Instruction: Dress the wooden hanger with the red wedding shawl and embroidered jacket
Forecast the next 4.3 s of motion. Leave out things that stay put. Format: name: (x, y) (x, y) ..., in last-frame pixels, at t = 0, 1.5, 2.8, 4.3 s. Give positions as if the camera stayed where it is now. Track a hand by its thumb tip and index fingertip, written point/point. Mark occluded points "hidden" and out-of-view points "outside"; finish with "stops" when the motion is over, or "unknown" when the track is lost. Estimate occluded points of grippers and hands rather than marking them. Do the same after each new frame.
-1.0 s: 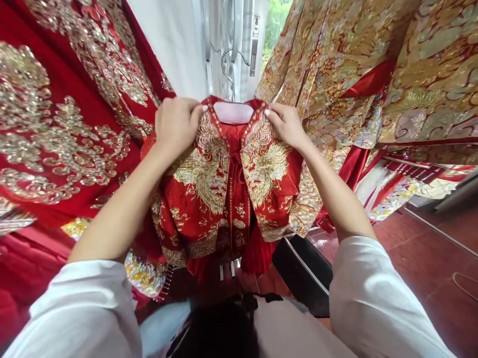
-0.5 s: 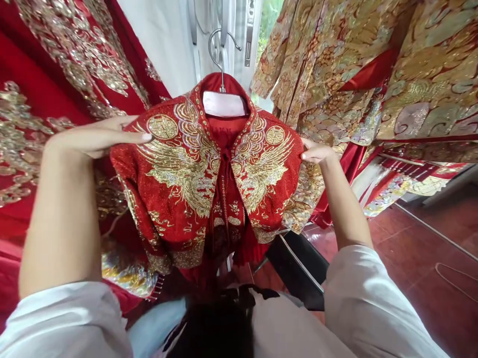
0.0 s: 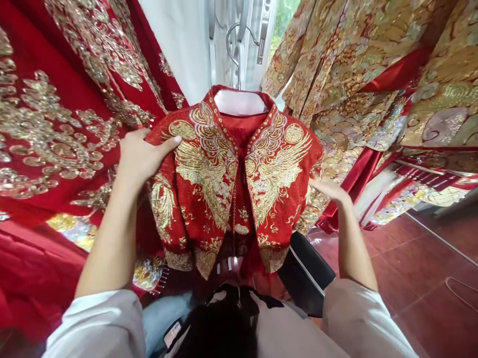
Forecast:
red jacket with gold embroidery: (233, 179) (227, 173) (233, 166) (237, 174)
left hand: (179, 134)/(158, 146) (216, 228)/(215, 229) (217, 254)/(215, 251) (237, 248)/(231, 241)
right hand: (307, 178)/(308, 180) (256, 207)/(258, 200) (256, 240)/(256, 239) (242, 248)/(244, 241)

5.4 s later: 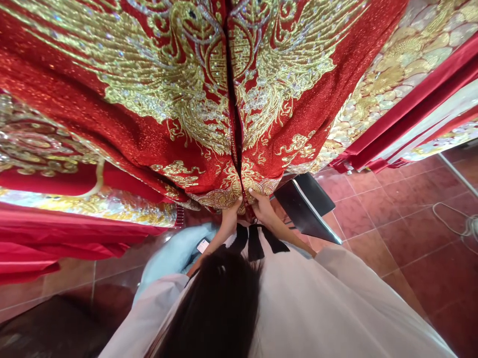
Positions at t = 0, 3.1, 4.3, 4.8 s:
red jacket with gold embroidery: (233, 99) (210, 90) (227, 86) (214, 70)
right hand: (248, 191)/(250, 189) (237, 33)/(242, 17) outside unknown

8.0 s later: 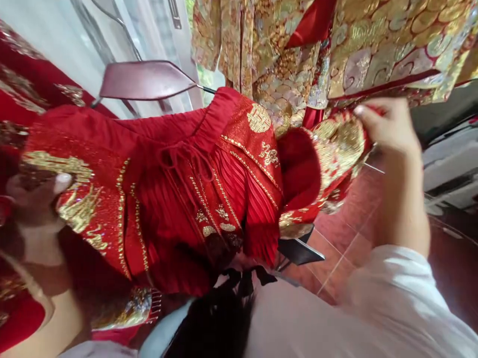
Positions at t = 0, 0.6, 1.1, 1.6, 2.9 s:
red jacket with gold embroidery: (325, 169) (291, 249) (293, 251) (273, 252) (273, 252)
red pleated drawstring shawl: hidden hidden (184, 178) (184, 186) (192, 186)
right hand: (358, 109)/(344, 118) (262, 237)/(262, 240) (235, 231)/(234, 227) (206, 155)/(188, 145) (188, 182)/(191, 189)

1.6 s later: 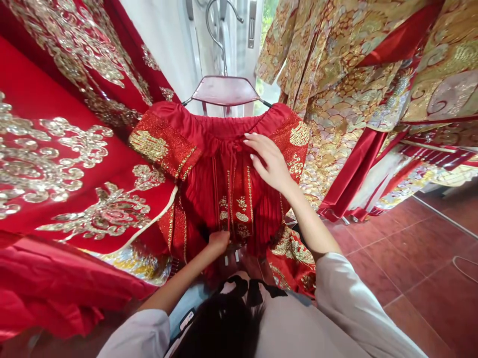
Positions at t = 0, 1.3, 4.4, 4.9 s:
red pleated drawstring shawl: (224, 179) (232, 180) (222, 224) (216, 214)
left hand: (232, 241)/(230, 245) (222, 174)/(224, 177) (120, 169)/(126, 162) unknown
right hand: (253, 156)/(240, 144) (230, 177)/(229, 184) (302, 121)/(301, 127) unknown

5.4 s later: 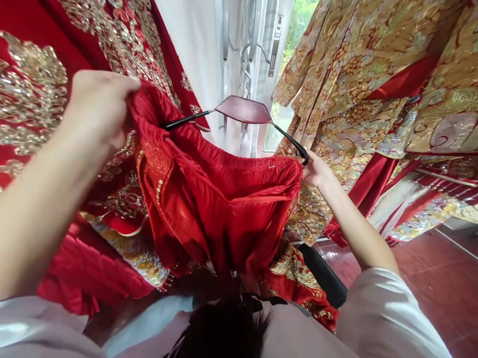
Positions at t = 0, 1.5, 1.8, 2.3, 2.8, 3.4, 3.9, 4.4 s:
red pleated drawstring shawl: (220, 209) (241, 200) (235, 197) (232, 204) (227, 201) (229, 196) (221, 197) (230, 200)
left hand: (146, 90)/(149, 103) (285, 117)/(276, 125) (284, 118)/(276, 124) (226, 117)/(223, 106) (187, 127)/(171, 143) (196, 89)/(181, 110) (183, 127)/(192, 127) (200, 129)/(193, 143)
right hand: (302, 149)/(301, 155) (320, 136)/(320, 129) (306, 117)/(297, 119) (272, 134)/(277, 138) (251, 116)/(268, 123) (249, 114)/(263, 127) (250, 115)/(259, 129) unknown

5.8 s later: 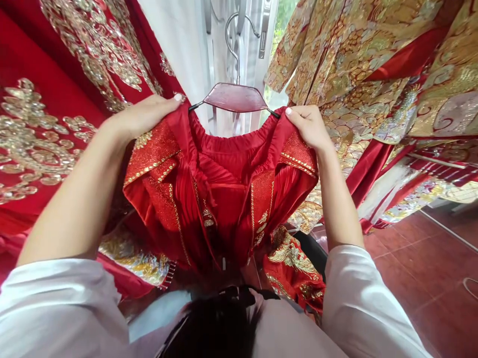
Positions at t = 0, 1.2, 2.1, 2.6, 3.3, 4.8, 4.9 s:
red pleated drawstring shawl: (226, 194) (241, 194) (222, 194) (228, 193) (222, 192) (227, 198) (228, 198)
wooden hanger with metal hook: (235, 97) (229, 98) (226, 99) (224, 99) (226, 99) (236, 99) (236, 99)
left hand: (183, 97)/(185, 122) (278, 109)/(273, 113) (273, 110)/(266, 111) (271, 107)/(271, 114) (270, 106)/(270, 113) unknown
right hand: (282, 110)/(287, 125) (332, 114)/(337, 109) (308, 136)/(315, 129) (294, 124)/(286, 127) (287, 102)/(287, 120) (282, 129)/(277, 117) (282, 129)/(277, 119)

